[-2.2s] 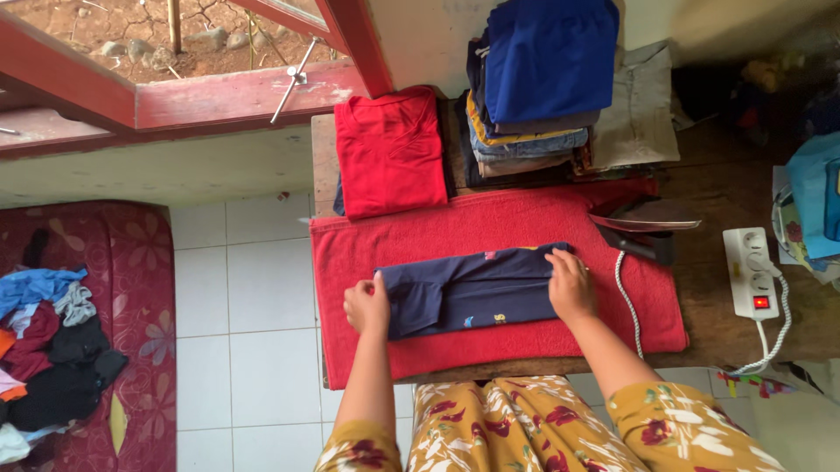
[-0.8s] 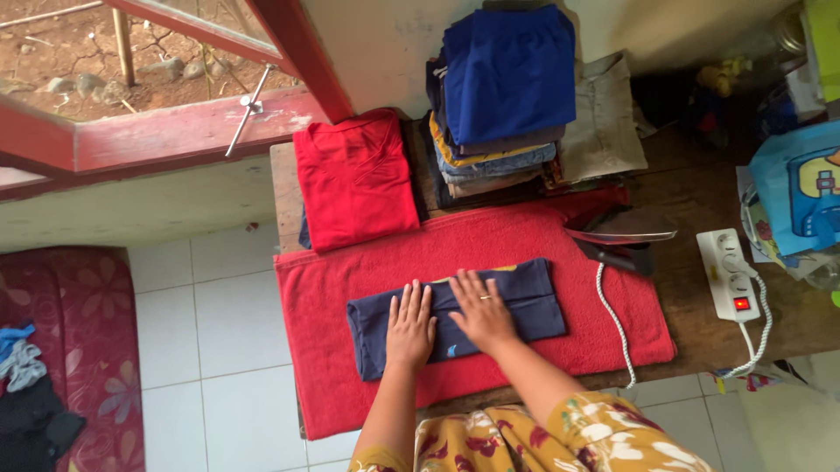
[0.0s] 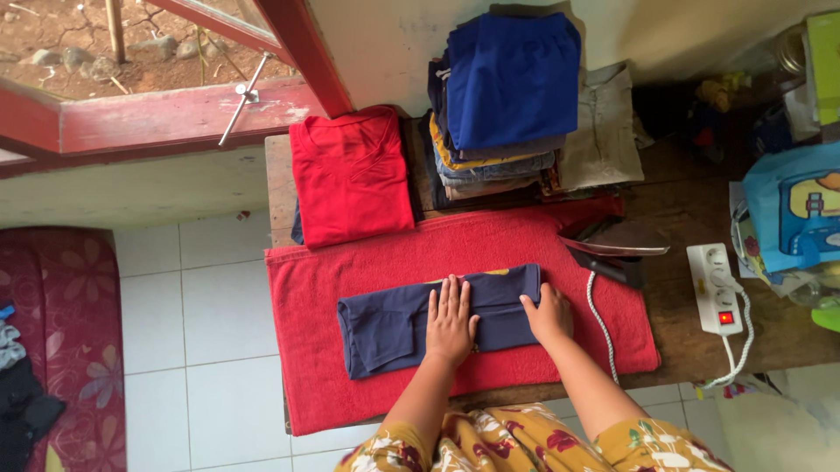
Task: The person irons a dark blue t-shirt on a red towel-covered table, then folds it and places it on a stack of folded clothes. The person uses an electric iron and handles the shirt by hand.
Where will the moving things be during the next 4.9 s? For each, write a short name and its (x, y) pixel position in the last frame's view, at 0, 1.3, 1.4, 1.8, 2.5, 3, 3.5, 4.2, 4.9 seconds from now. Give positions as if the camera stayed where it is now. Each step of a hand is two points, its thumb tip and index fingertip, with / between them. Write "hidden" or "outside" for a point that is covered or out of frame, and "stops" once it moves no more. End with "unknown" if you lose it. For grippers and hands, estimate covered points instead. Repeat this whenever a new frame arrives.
electric iron: (610, 258) (454, 343) (466, 335) (558, 324) (523, 317) (519, 313) (494, 331) (562, 321) (480, 318)
left hand: (478, 315)/(464, 282) (403, 364)/(387, 328) stops
right hand: (523, 295)/(542, 293) (459, 342)/(476, 328) (473, 338)/(490, 326) (565, 303)/(585, 307) (523, 295)/(538, 298) (525, 315)/(540, 303) (495, 339)/(501, 322) (565, 303)/(584, 302) (479, 323)/(488, 307)

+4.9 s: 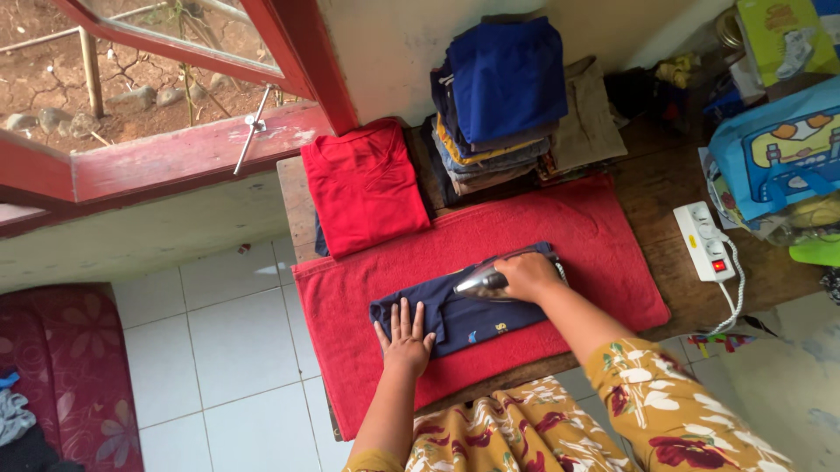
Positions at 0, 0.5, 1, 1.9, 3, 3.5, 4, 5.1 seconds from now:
electric iron: (499, 279) (553, 272) (486, 288) (546, 290) (618, 220) (597, 222) (624, 218) (600, 185)
right hand: (497, 288)/(504, 273) (564, 267)/(569, 258) (493, 291)/(509, 280) (550, 280)/(572, 278) (608, 231)/(622, 226) (588, 241)/(605, 235) (611, 233)/(624, 226) (532, 251)/(546, 243)

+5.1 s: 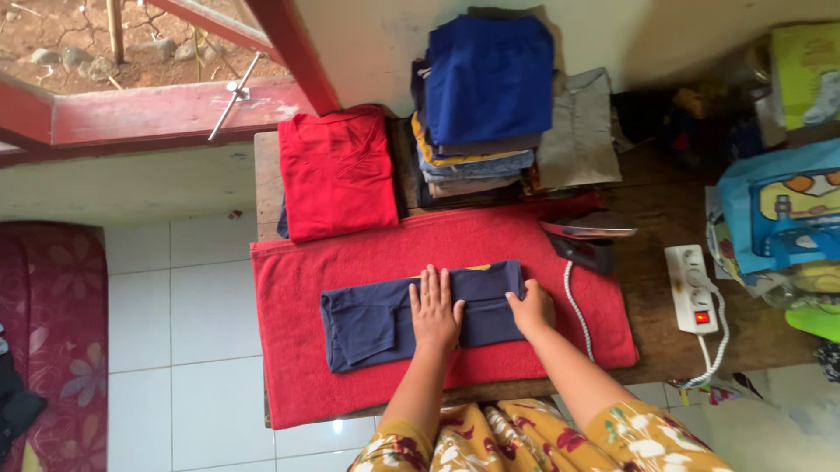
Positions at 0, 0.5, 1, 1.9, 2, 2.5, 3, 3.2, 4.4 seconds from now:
dark blue printed t-shirt: (423, 316) (428, 316) (413, 317) (407, 330) (406, 331) (394, 323) stops
left hand: (461, 299)/(441, 269) (466, 301)/(445, 271) (397, 309)/(400, 286) (372, 332)/(377, 319) (370, 330)/(374, 318) (404, 331)/(390, 299) (405, 328)/(390, 295) (407, 329)/(391, 294) (395, 317)/(377, 285)
right hand: (508, 292)/(524, 285) (503, 292)/(504, 279) (447, 303)/(451, 282) (457, 314)/(454, 307) (464, 310)/(461, 302) (446, 281)/(415, 269) (444, 274)/(426, 272) (446, 266)/(438, 261) (457, 261)/(459, 260)

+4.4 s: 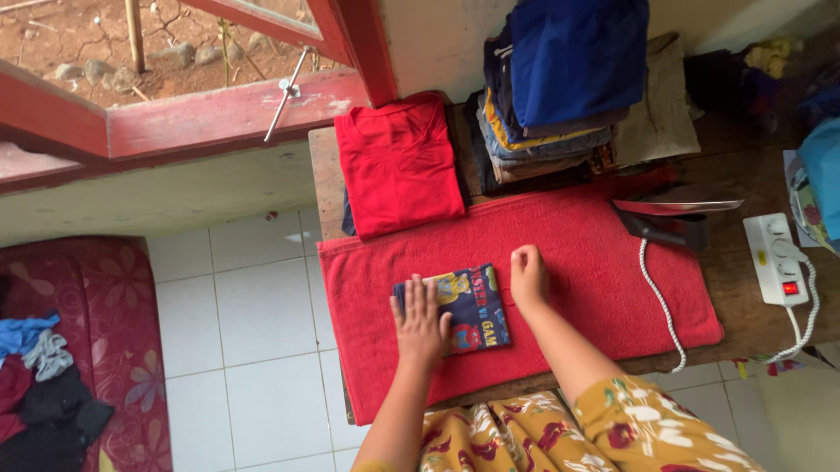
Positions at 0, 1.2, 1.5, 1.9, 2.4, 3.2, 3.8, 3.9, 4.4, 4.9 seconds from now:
dark blue printed t-shirt: (454, 312) (430, 291) (430, 265) (449, 266) (451, 280) (447, 309) (424, 347) (425, 353) (694, 234) (650, 198)
left hand: (450, 312)/(431, 279) (411, 333)/(380, 302) (404, 340)/(378, 312) (404, 326)/(398, 309) (432, 323)/(420, 327) (423, 317)/(405, 316) (400, 344)/(403, 326) (393, 348)/(397, 324) (622, 247)/(615, 187) (616, 212)/(600, 177)
right hand: (512, 252)/(514, 251) (464, 267)/(471, 266) (453, 235)/(456, 224) (461, 321)/(445, 306) (487, 295)/(497, 287) (478, 304)/(488, 292) (455, 329)/(444, 331) (449, 333)/(434, 326) (736, 238)/(717, 188) (675, 206)/(671, 178)

